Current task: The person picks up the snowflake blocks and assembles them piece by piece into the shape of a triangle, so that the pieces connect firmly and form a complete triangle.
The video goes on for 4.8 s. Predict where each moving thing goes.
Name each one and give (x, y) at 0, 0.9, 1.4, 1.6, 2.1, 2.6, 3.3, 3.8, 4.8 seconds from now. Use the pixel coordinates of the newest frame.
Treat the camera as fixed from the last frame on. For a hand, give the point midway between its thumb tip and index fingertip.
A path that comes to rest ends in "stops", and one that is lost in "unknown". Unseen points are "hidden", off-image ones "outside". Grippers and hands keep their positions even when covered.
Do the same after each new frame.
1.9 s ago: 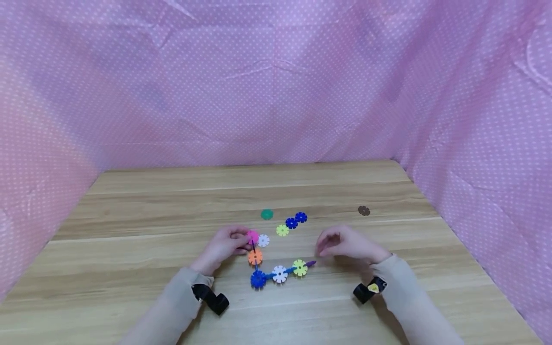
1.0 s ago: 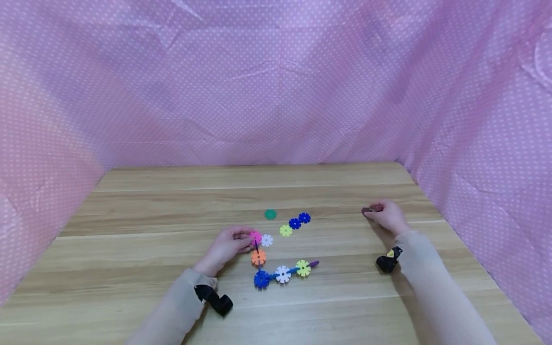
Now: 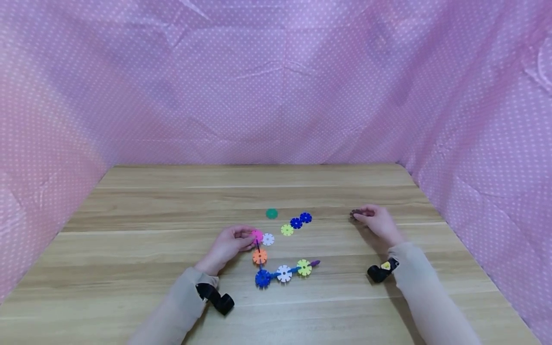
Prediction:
multicolored snowflake block assembly: (260, 257) (260, 253) (264, 253) (265, 254) (268, 258) (272, 266) (269, 268) (263, 265) (260, 264)
brown snowflake block: (355, 213) (296, 229) (276, 228) (276, 229) (279, 232) (282, 240) (281, 241) (275, 240) (271, 239)
left hand: (252, 238) (252, 234) (256, 232) (259, 232) (264, 234) (268, 241) (267, 243) (259, 241) (256, 239)
right hand: (354, 215) (296, 231) (277, 231) (276, 232) (279, 237) (283, 243) (281, 245) (296, 225) (301, 218)

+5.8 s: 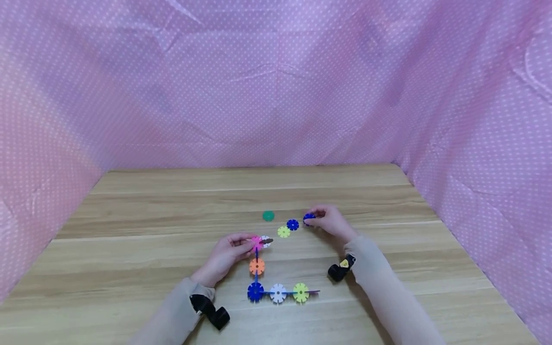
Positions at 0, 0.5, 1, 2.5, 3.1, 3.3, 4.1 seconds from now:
blue snowflake block: (309, 218) (296, 228) (282, 240) (280, 246) stops
right hand: (304, 221) (296, 233) (281, 241) (278, 250) (278, 250) (277, 250) (293, 231)

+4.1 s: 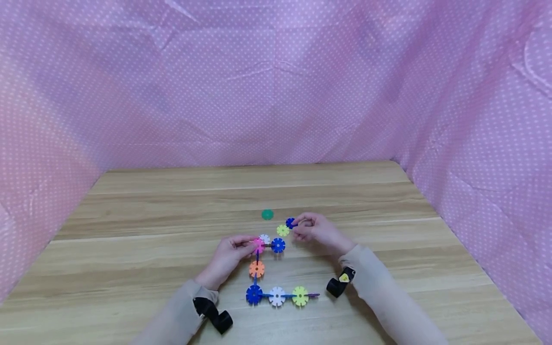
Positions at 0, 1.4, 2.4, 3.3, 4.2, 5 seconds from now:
blue snowflake block: (278, 245) (278, 246) (278, 246) (278, 245) (273, 233) (274, 234)

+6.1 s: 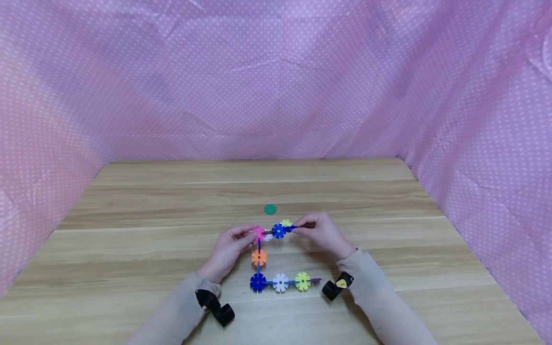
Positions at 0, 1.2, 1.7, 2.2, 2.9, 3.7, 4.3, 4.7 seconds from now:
multicolored snowflake block assembly: (260, 258) (260, 261) (246, 253) (236, 251) stops
brown snowflake block: (268, 233) (269, 234) (255, 229) (247, 227) stops
blue snowflake block: (279, 231) (279, 233) (265, 226) (256, 226) stops
blue snowflake block: (291, 228) (288, 228) (276, 224) (268, 224) stops
left hand: (254, 234) (258, 237) (242, 231) (233, 228) stops
right hand: (291, 232) (289, 231) (290, 224) (281, 223) (280, 230) (279, 234) (282, 232) (283, 236)

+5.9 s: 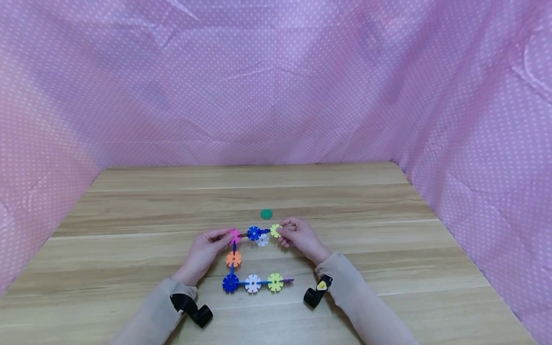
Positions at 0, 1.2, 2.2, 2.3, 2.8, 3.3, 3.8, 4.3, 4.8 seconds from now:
multicolored snowflake block assembly: (234, 259) (236, 263) (232, 261) (230, 261) (217, 263) (210, 263) (212, 265) (217, 265) (217, 265)
brown snowflake block: (244, 235) (246, 239) (242, 237) (239, 237) (224, 238) (217, 238) (220, 240) (227, 242) (226, 243)
blue snowflake block: (254, 233) (256, 238) (252, 236) (249, 236) (234, 235) (228, 236) (231, 238) (238, 242) (237, 242)
blue snowflake block: (265, 231) (266, 237) (262, 234) (259, 234) (245, 233) (238, 234) (241, 235) (247, 240) (247, 239)
yellow snowflake block: (276, 231) (276, 235) (271, 233) (268, 233) (255, 231) (249, 231) (251, 233) (257, 240) (256, 239)
white snowflake block: (262, 241) (262, 241) (262, 241) (262, 241) (262, 241) (260, 239) (267, 237) (277, 234) (280, 233)
left hand: (230, 235) (233, 239) (228, 237) (225, 238) (210, 240) (203, 240) (204, 242) (211, 243) (214, 229)
right hand: (274, 232) (271, 235) (270, 233) (269, 233) (265, 230) (254, 240) (262, 244) (272, 239) (276, 237)

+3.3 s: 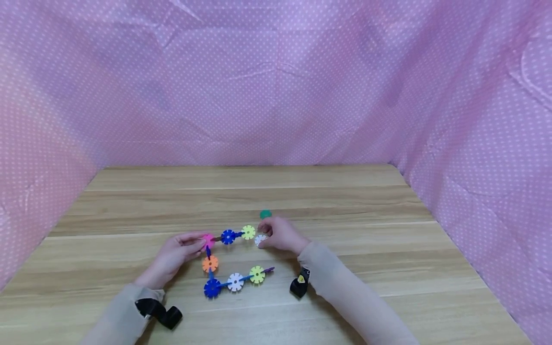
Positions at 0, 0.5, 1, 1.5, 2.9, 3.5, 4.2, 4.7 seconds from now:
multicolored snowflake block assembly: (210, 264) (212, 266) (217, 266) (217, 266) (218, 265) (223, 265) (224, 269) (223, 270)
blue snowflake block: (228, 237) (231, 238) (238, 243) (237, 243) hidden hidden hidden hidden
blue snowflake block: (238, 235) (241, 236) (247, 241) (247, 240) (246, 235) stops
yellow snowflake block: (248, 232) (251, 234) (257, 241) (256, 240) (258, 236) (263, 236) stops
white snowflake block: (260, 240) (267, 238) (277, 235) (280, 233) (269, 234) stops
left hand: (202, 241) (204, 243) (211, 244) (214, 230) (254, 239) (259, 238) stops
right hand: (254, 241) (262, 245) (272, 240) (276, 238) (269, 235) (273, 233) (274, 238) (270, 236)

